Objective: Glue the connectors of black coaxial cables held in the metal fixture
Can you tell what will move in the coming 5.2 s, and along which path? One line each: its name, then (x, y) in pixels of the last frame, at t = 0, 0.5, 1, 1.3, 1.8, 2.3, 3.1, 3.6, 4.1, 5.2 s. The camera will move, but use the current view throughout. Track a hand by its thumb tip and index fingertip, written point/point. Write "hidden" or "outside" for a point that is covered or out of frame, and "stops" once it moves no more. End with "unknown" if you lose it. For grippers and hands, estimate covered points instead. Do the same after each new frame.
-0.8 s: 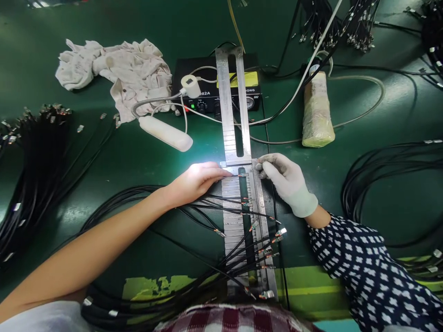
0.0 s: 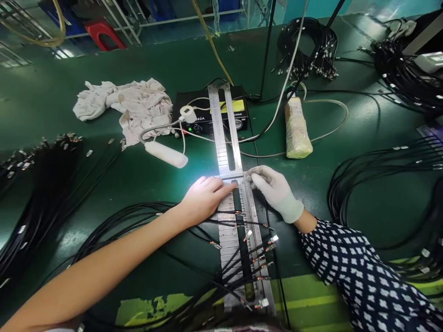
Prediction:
black coaxial cable: (233, 185) (219, 190) stops
black coaxial cable: hidden (218, 214) (213, 211) (218, 198) (224, 192) (220, 195) stops
left hand: (219, 191)/(230, 187) (210, 214)/(212, 210) (205, 211)/(208, 211) (210, 200)/(216, 201) (209, 194)/(221, 192) (209, 207)/(219, 200) (220, 198)/(222, 200) (220, 198)/(224, 198) (224, 200)/(237, 195) (216, 205)/(221, 203)
right hand: (252, 175)/(248, 175) (246, 189)/(240, 188) (260, 194)/(254, 194) (258, 186)/(253, 186) stops

